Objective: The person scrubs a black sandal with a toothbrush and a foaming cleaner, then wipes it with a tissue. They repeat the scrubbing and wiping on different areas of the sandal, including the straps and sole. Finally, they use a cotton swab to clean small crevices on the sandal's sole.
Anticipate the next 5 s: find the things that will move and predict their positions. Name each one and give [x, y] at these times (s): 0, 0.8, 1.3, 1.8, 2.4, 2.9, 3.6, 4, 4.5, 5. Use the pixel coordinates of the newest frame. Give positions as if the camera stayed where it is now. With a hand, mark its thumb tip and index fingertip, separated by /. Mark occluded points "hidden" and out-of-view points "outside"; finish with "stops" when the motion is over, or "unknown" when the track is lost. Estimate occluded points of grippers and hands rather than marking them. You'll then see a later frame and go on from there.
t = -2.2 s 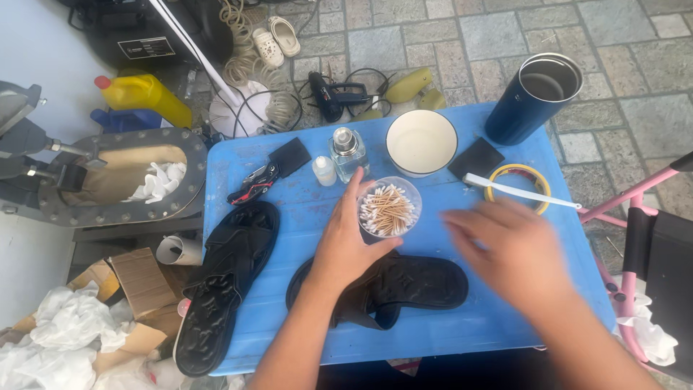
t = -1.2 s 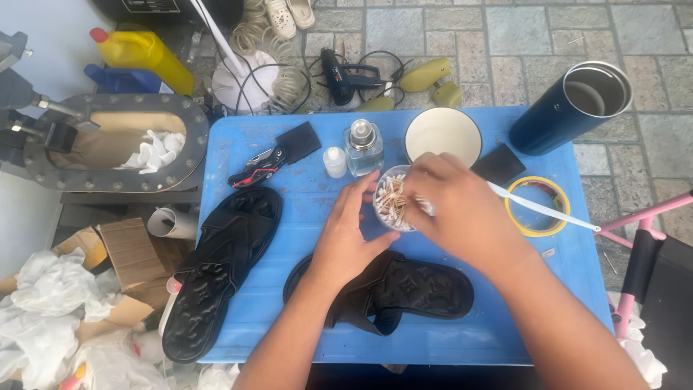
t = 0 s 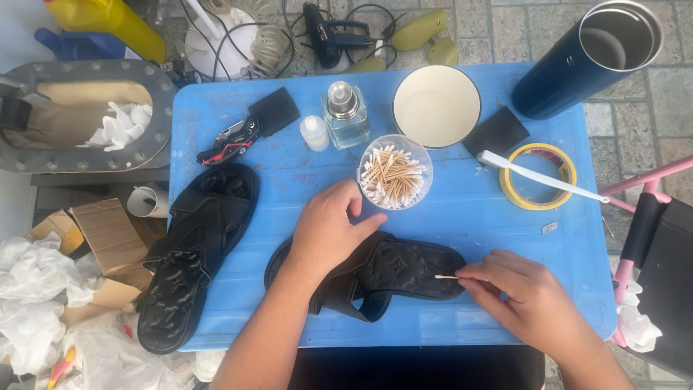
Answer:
single wooden cotton swab: [449, 277] [434, 276] [511, 111] [449, 105] [465, 165] [437, 270] [438, 271] [428, 274] stops
left hand: [381, 220]/[349, 212] [380, 217]/[345, 224] [379, 219]/[347, 227] [383, 226]/[346, 236] [383, 231]/[345, 240] [391, 252]/[358, 247] stops
right hand: [466, 286]/[464, 273] [457, 284]/[454, 270] [506, 125]/[518, 122] [444, 118]/[447, 114] [475, 176]/[475, 167] [452, 281]/[446, 267] [447, 284]/[444, 270] [444, 288]/[439, 273] stops

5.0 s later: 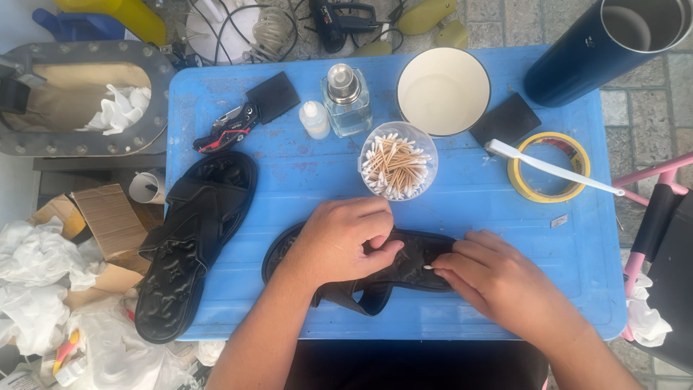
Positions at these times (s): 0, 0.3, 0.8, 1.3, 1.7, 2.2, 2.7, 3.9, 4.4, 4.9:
single wooden cotton swab: [432, 268] [431, 268] [444, 266] [439, 268] [450, 265] [433, 270] [433, 258] [482, 229] [482, 218] [471, 233]
left hand: [397, 246]/[365, 241] [398, 248]/[366, 242] [399, 248]/[366, 242] [399, 246]/[364, 241] [400, 243]/[366, 239] [400, 243]/[367, 241] [398, 247]/[367, 242] [423, 289]/[419, 285] [432, 291]/[436, 261] [432, 291]/[432, 256]
right hand: [446, 281]/[442, 266] [447, 281]/[441, 265] [464, 274]/[446, 261] [461, 271]/[448, 258] [471, 275]/[450, 261] [445, 281]/[443, 266] [442, 269]/[443, 257] [495, 236]/[492, 234] [496, 220]/[497, 218] [449, 104]/[460, 96]

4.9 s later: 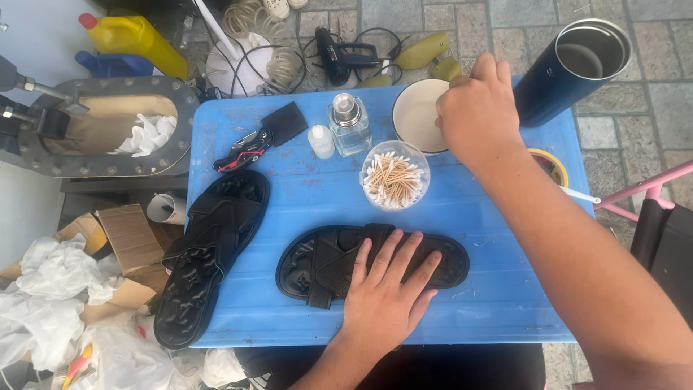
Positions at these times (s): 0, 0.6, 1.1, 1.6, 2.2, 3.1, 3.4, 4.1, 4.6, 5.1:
single wooden cotton swab: [467, 238] [455, 255] [441, 255] [440, 254] [437, 252] [453, 266] [452, 264] [445, 258] [435, 255] [441, 253]
left hand: [433, 294]/[432, 261] [429, 286]/[415, 278] [429, 286]/[414, 278] [428, 285]/[415, 277] [428, 284]/[415, 279] [428, 285]/[416, 278] [428, 286]/[417, 277] [426, 285]/[409, 284] stops
right hand: [442, 124]/[452, 116] [461, 262]/[466, 253] [450, 269]/[449, 256] [448, 267]/[450, 258] [447, 264]/[447, 255] [458, 273]/[464, 264] [460, 279]/[467, 270] [452, 274]/[447, 260] [446, 272]/[451, 261] [450, 266]/[452, 257]

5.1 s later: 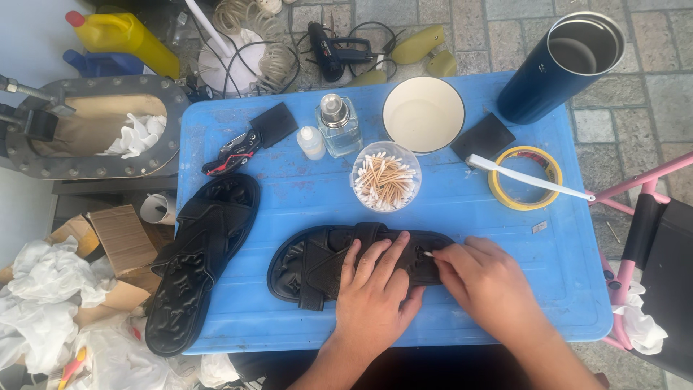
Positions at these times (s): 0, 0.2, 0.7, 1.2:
right hand: [441, 268]/[443, 259] [441, 272]/[444, 263] [449, 274]/[453, 264] [452, 267]/[456, 258]

